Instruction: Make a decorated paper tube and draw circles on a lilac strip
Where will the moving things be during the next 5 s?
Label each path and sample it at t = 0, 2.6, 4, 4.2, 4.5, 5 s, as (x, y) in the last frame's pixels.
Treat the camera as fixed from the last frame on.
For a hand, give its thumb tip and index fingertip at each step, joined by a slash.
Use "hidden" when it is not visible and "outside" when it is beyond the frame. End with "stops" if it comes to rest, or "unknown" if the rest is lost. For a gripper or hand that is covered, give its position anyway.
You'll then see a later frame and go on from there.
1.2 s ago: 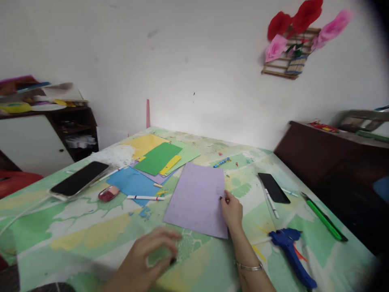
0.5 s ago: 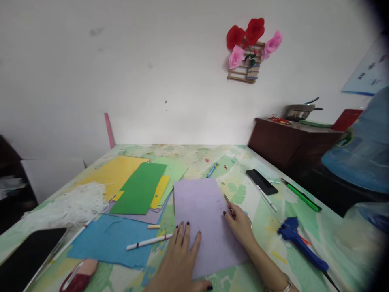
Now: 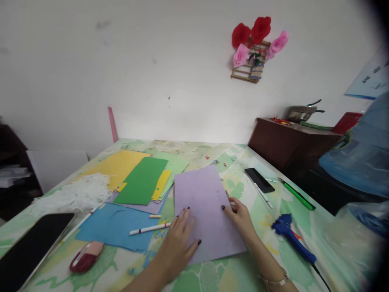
lilac paper sheet with faint marks: (205, 211) (206, 216) (206, 216) (206, 216) (207, 216) (216, 217)
gold-handled scissors: (230, 200) (230, 200) (239, 205) (250, 208) stops
right hand: (224, 206)/(223, 201) (221, 250)/(220, 227) (244, 207)/(244, 204) (239, 207)/(237, 206) (223, 215)/(224, 206) (228, 214)/(228, 202)

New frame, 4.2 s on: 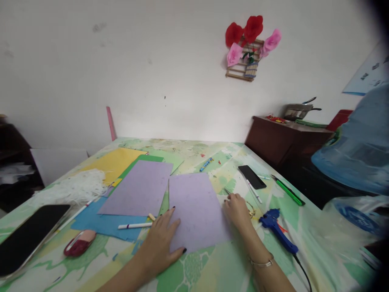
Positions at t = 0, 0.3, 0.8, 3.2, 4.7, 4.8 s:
lilac paper sheet with faint marks: (195, 208) (194, 209) (202, 209) (174, 144) (140, 173) (143, 171)
left hand: (178, 247)/(179, 222) (178, 249)/(181, 225) (194, 209)/(192, 206) (176, 157)/(175, 157) (137, 187)/(140, 185) (138, 187)/(141, 184)
right hand: (229, 202)/(228, 201) (213, 209)/(214, 201) (217, 208)/(218, 197) (223, 198)/(221, 195) (235, 204)/(239, 207) (232, 203)/(236, 207)

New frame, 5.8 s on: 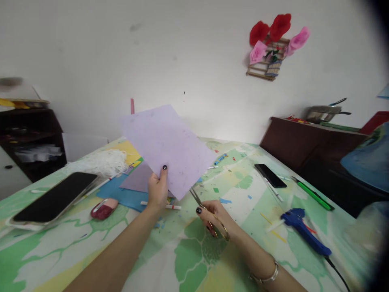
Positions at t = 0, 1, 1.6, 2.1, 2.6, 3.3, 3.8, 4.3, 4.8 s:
lilac paper sheet with faint marks: (168, 148) (177, 151) stops
left hand: (165, 166)/(167, 164) (172, 170)/(174, 166) (173, 170)/(176, 168) (174, 170)/(177, 169) (174, 170)/(177, 167) stops

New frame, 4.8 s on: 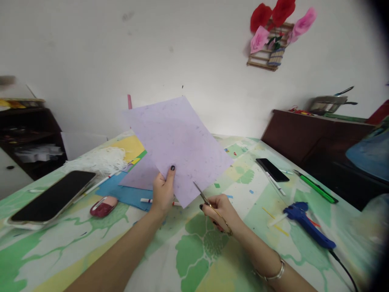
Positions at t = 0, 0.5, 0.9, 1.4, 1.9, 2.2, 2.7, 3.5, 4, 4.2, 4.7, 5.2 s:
lilac paper sheet with faint marks: (177, 147) (178, 147) (184, 149) (185, 149) (185, 150) (184, 150) (184, 150) (178, 147) (203, 180) (203, 180) (224, 164) (216, 161)
gold-handled scissors: (210, 206) (210, 205) (210, 204) (210, 204) (210, 204) (210, 204) (210, 204) (208, 205) (241, 183) (243, 182) (256, 185) (244, 188)
left hand: (173, 167)/(174, 163) (174, 168)/(175, 163) (180, 170)/(181, 167) (180, 170)/(181, 167) (181, 171)/(181, 169) (180, 171)/(181, 167) (180, 170)/(181, 167) (173, 164)/(174, 160) (184, 173)/(185, 173) (176, 165)/(180, 167) (195, 187)/(193, 176) (194, 179)/(190, 173)
right hand: (202, 208)/(213, 214) (202, 207)/(213, 214) (202, 205)/(211, 213) (202, 206)/(212, 212) (202, 206)/(212, 213) (202, 206)/(212, 213) (202, 207)/(212, 214) (199, 208)/(211, 216) (232, 179)/(233, 184) (230, 182)/(231, 182) (244, 177)/(247, 179) (233, 180)/(236, 187)

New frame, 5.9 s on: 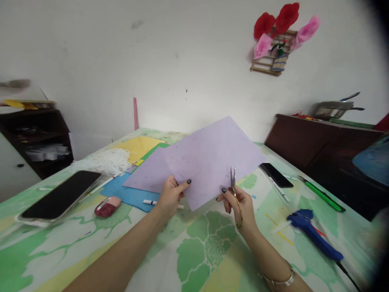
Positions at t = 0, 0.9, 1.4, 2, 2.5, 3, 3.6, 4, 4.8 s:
lilac paper sheet with faint marks: (210, 161) (187, 166) (197, 177) (191, 170) (190, 168) (199, 175) (200, 177) (201, 177) (211, 213)
gold-handled scissors: (235, 195) (220, 205) (221, 199) (222, 209) (226, 209) (222, 209) (222, 208) (248, 206) (257, 203)
left hand: (194, 181)/(190, 174) (185, 173)/(179, 165) (192, 179)/(184, 170) (187, 176)/(181, 166) (186, 175)/(180, 166) (193, 181)/(187, 172) (194, 182)/(188, 173) (195, 184)/(188, 174) outside/(217, 271)
right hand: (223, 188)/(224, 197) (211, 204)/(214, 214) (210, 202)/(212, 195) (215, 208)/(218, 221) (217, 206)/(221, 222) (212, 206)/(216, 219) (212, 204)/(215, 218) (246, 212)/(244, 208) (243, 264)/(233, 260)

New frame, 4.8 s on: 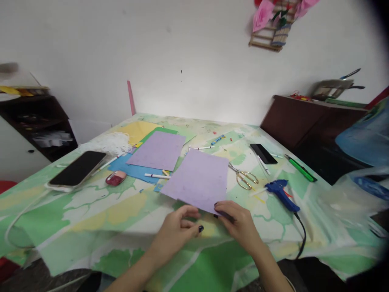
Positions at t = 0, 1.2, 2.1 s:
left hand: (203, 225)/(201, 216) (185, 198)/(186, 199) (195, 218)/(195, 221)
right hand: (221, 213)/(214, 210) (219, 212)/(213, 215) (219, 219)/(214, 223)

